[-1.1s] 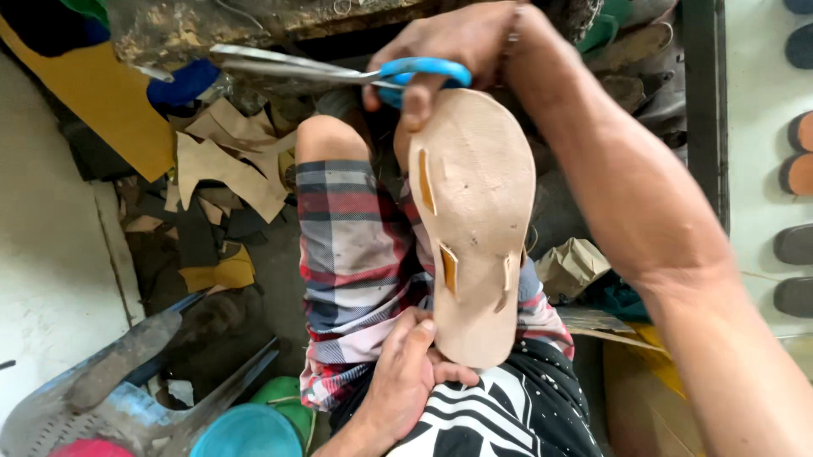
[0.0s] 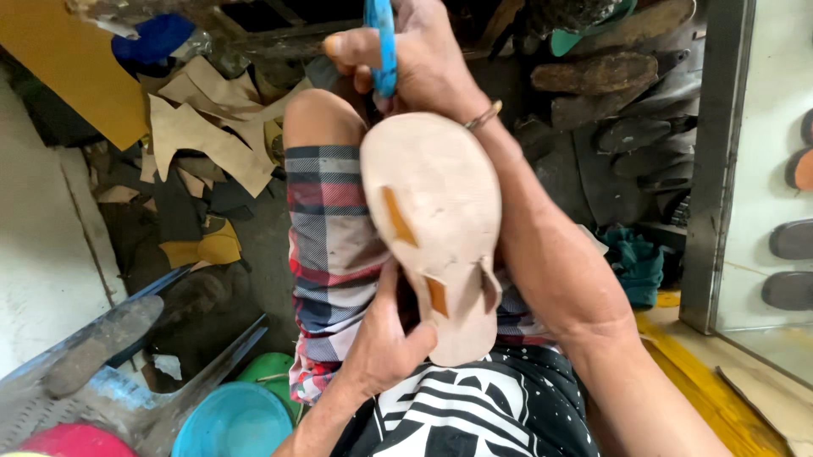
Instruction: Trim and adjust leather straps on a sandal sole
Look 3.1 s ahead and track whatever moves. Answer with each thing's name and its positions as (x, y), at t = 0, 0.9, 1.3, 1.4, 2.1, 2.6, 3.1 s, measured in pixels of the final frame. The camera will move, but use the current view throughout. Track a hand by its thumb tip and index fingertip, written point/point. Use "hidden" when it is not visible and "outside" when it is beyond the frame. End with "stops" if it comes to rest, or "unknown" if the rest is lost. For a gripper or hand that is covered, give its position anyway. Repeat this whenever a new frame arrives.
tan sandal sole with orange leather straps: (438, 237) (405, 218) stops
blue-handled scissors: (381, 44) (557, 368) (513, 346) (499, 337) (484, 339) (478, 328) (479, 339)
left hand: (429, 318)/(411, 244) (424, 264)/(413, 282) (428, 260)/(414, 286) (427, 258)/(412, 287) (429, 266)/(417, 296) (427, 263)/(411, 295) (422, 266)/(400, 298)
right hand: (334, 45)/(349, 22) (615, 391)/(530, 405) (568, 357)/(496, 385) (553, 351)/(484, 377) (524, 357)/(455, 363) (514, 342)/(450, 357) (492, 370)/(457, 365)

